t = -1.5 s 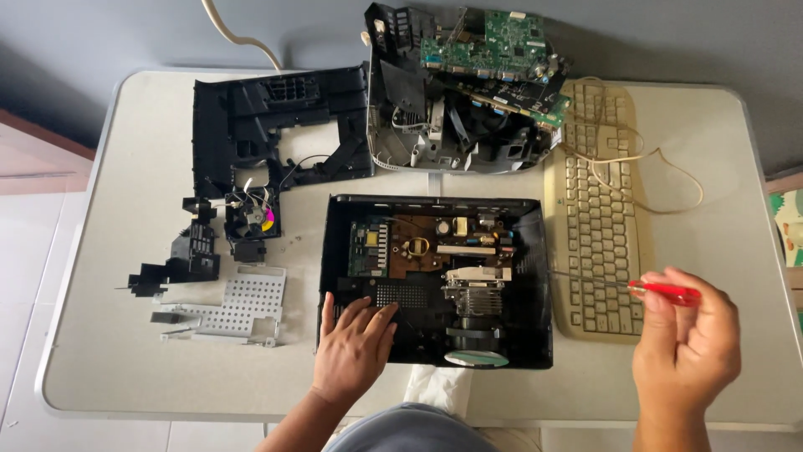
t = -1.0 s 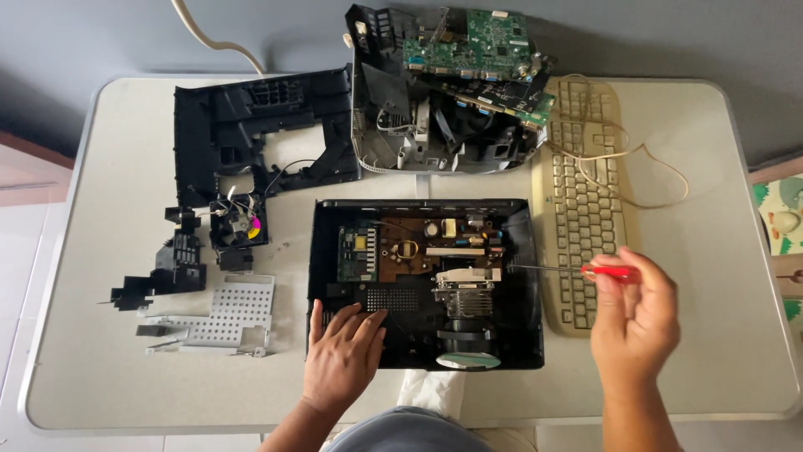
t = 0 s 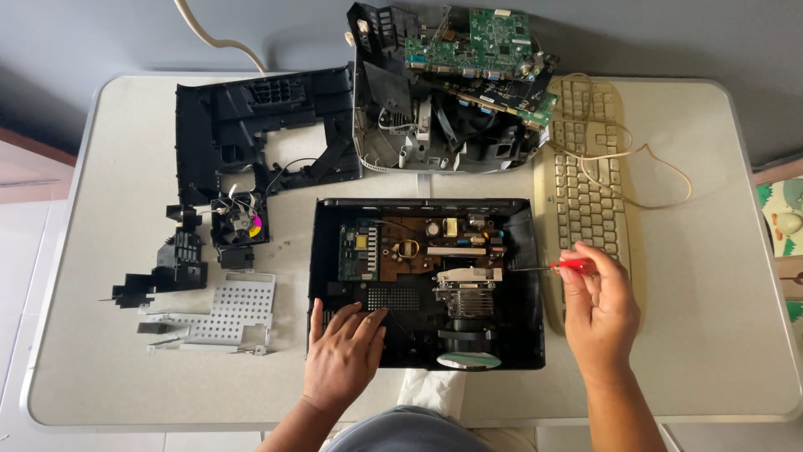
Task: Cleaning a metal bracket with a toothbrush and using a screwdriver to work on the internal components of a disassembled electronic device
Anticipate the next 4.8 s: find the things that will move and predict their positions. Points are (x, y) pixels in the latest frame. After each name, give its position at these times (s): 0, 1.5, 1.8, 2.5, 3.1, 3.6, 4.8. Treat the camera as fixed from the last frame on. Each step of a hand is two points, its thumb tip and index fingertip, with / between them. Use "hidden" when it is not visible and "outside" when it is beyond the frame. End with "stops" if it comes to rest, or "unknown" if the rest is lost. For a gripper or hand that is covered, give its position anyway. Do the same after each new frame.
red-handled screwdriver: (561, 265) (554, 269) (551, 269) (551, 278) (559, 271) (554, 269) (551, 272)
right hand: (571, 270)/(580, 249) (559, 266)/(573, 259) (552, 270)/(565, 260) (546, 277)/(567, 266) (565, 275)/(578, 251) (570, 274)/(564, 257) (572, 275)/(558, 253)

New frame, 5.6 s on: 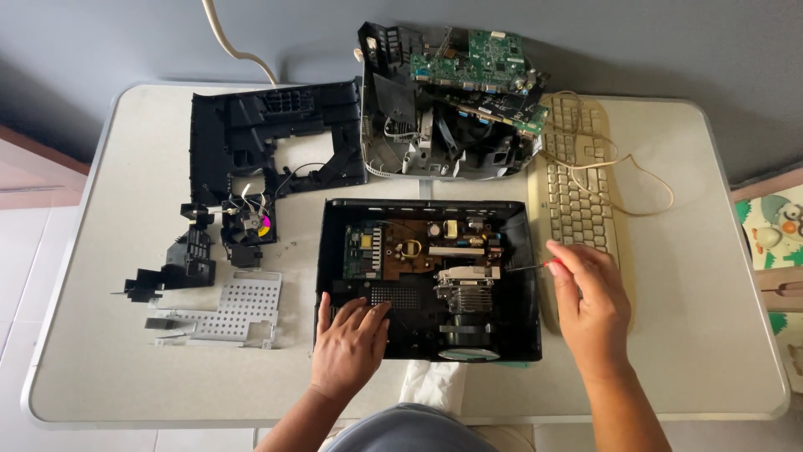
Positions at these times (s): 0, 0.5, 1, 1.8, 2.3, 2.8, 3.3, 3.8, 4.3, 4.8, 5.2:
red-handled screwdriver: (545, 264) (550, 264) (554, 266) (558, 261) (556, 268) (547, 259) (547, 265) (547, 261) (550, 267) (584, 269) (616, 295)
left hand: (385, 322)/(387, 305) (385, 322)/(387, 304) (386, 322)/(388, 304) (386, 322)/(388, 304) (386, 322)/(388, 304) (386, 323)/(388, 303) (386, 322)/(388, 304) (407, 313)/(412, 291) (541, 273)/(536, 249) (517, 266)/(519, 254) (512, 281)/(509, 273)
right hand: (559, 263)/(554, 244) (555, 268)/(553, 244) (558, 270)/(558, 247) (573, 267)/(572, 236) (570, 275)/(564, 234) (559, 266)/(553, 240) (539, 268)/(545, 252) (555, 263)/(552, 245) (548, 273)/(547, 249) (592, 274)/(610, 257) (633, 304)/(653, 290)

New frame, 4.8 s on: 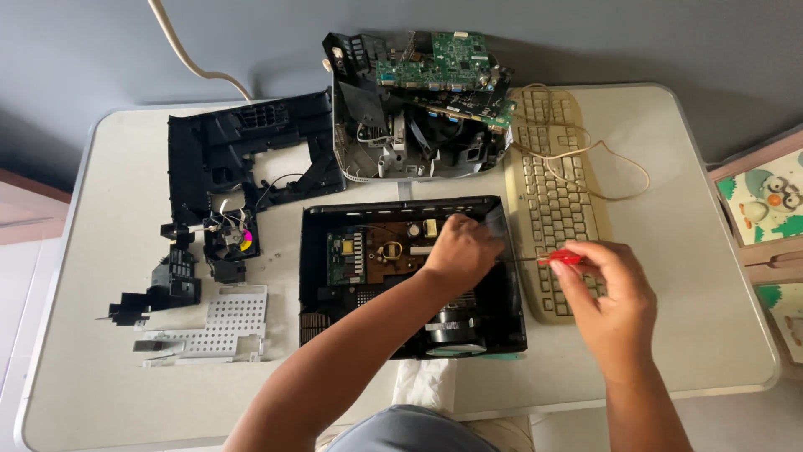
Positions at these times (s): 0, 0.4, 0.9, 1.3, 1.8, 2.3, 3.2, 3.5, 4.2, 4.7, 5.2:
red-handled screwdriver: (550, 259) (583, 281) (581, 288) (576, 288) (576, 290) (580, 291) (553, 283) (539, 278) (562, 287) (516, 331) (379, 361)
left hand: (496, 261)/(497, 250) (496, 277)/(493, 269) (495, 275)/(493, 265) (491, 276)/(489, 267) (491, 272)/(490, 261) (492, 278)/(486, 258) (380, 318)/(380, 304) (381, 325)/(374, 306) (380, 323)/(375, 308) (384, 339)/(367, 299) (317, 349)/(312, 322)
right hand: (558, 263)/(573, 245) (601, 289)/(618, 273) (598, 295)/(614, 279) (592, 295)/(609, 279) (592, 297)/(608, 282) (597, 298)/(615, 283) (569, 293)/(588, 278) (551, 287)/(566, 273) (575, 298)/(595, 283) (546, 351)/(576, 334) (420, 375)/(428, 351)

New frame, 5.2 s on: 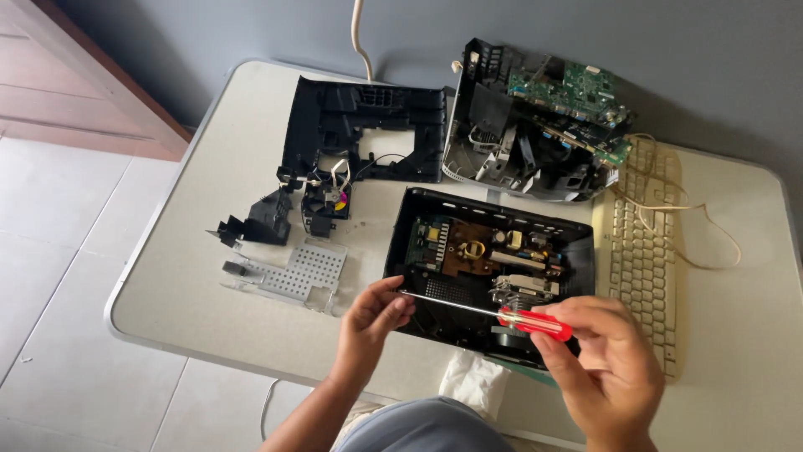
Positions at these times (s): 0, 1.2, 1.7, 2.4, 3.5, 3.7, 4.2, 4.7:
red-handled screwdriver: (504, 316) (407, 233) (593, 274) (776, 379) (704, 306) (711, 294) (671, 286) (670, 287)
open black projector chassis with lens and power board: (492, 276) (492, 276) (492, 276) (491, 277) (485, 283) (484, 282) (480, 290) (480, 290)
left hand: (402, 304)/(401, 280) (342, 251)/(339, 234) (367, 270)/(365, 255) (383, 296)/(381, 265) (401, 300)/(380, 262) (398, 300)/(390, 266) (446, 287)/(448, 245) (446, 269)/(456, 243)
right hand: (542, 339)/(560, 318) (413, 240)/(426, 231) (631, 296)/(659, 287) outside (761, 299)/(760, 301) (772, 291)/(754, 297) (716, 288)/(733, 297) (721, 287)/(719, 289)

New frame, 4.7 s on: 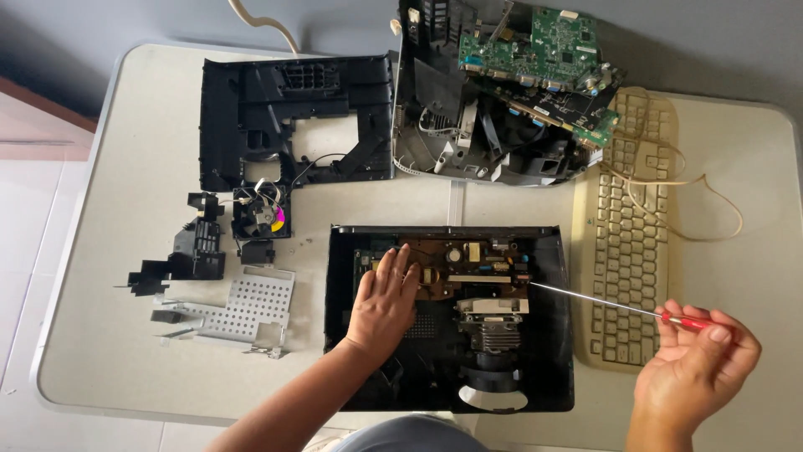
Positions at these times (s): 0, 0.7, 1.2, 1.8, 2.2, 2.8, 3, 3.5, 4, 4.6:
red-handled screwdriver: (662, 316) (654, 335) (632, 328) (626, 343) (624, 367) (588, 400) (580, 402) (580, 384) (614, 363) (609, 282)
right hand: (724, 325)/(721, 319) (696, 340)/(714, 337) (667, 338)/(656, 316) (650, 355)/(640, 345) (643, 380)/(635, 366) (589, 411)/(578, 395) (577, 412)/(566, 397) (572, 385)/(574, 370) (625, 369)/(614, 365) (616, 278)/(608, 285)

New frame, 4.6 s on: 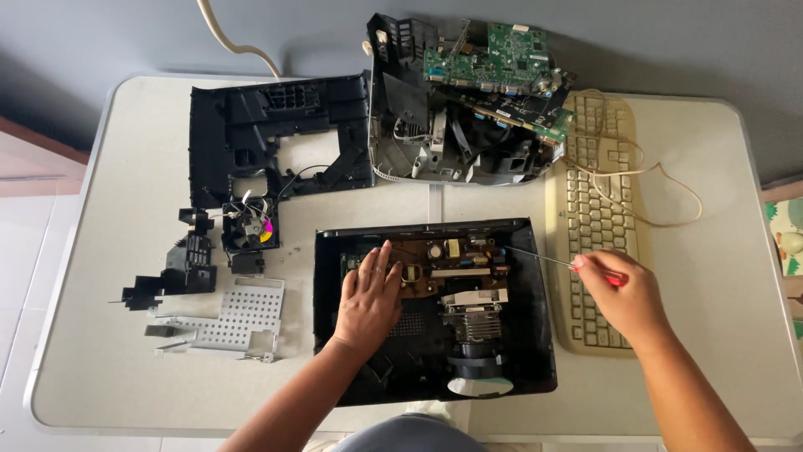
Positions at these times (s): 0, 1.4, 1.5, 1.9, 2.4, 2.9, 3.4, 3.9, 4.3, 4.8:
red-handled screwdriver: (577, 266) (572, 272) (583, 278) (598, 306) (620, 307) (609, 315) (580, 339) (574, 322) (552, 305) (561, 366)
left hand: (395, 298)/(397, 266) (392, 296)/(398, 266) (395, 303)/(398, 267) (400, 312)/(403, 267) (409, 300)/(408, 267) (409, 302)/(405, 271) (410, 301)/(404, 270) (409, 300)/(405, 266) (407, 304)/(403, 269) (405, 314)/(407, 268)
right hand: (583, 261)/(578, 270) (581, 267)/(577, 274) (589, 272)/(588, 278) (604, 301)/(601, 311) (627, 294)/(622, 318) (620, 302)/(611, 324) (584, 334)/(577, 337) (574, 319)/(561, 327) (532, 304)/(535, 313) (576, 391)/(568, 391)

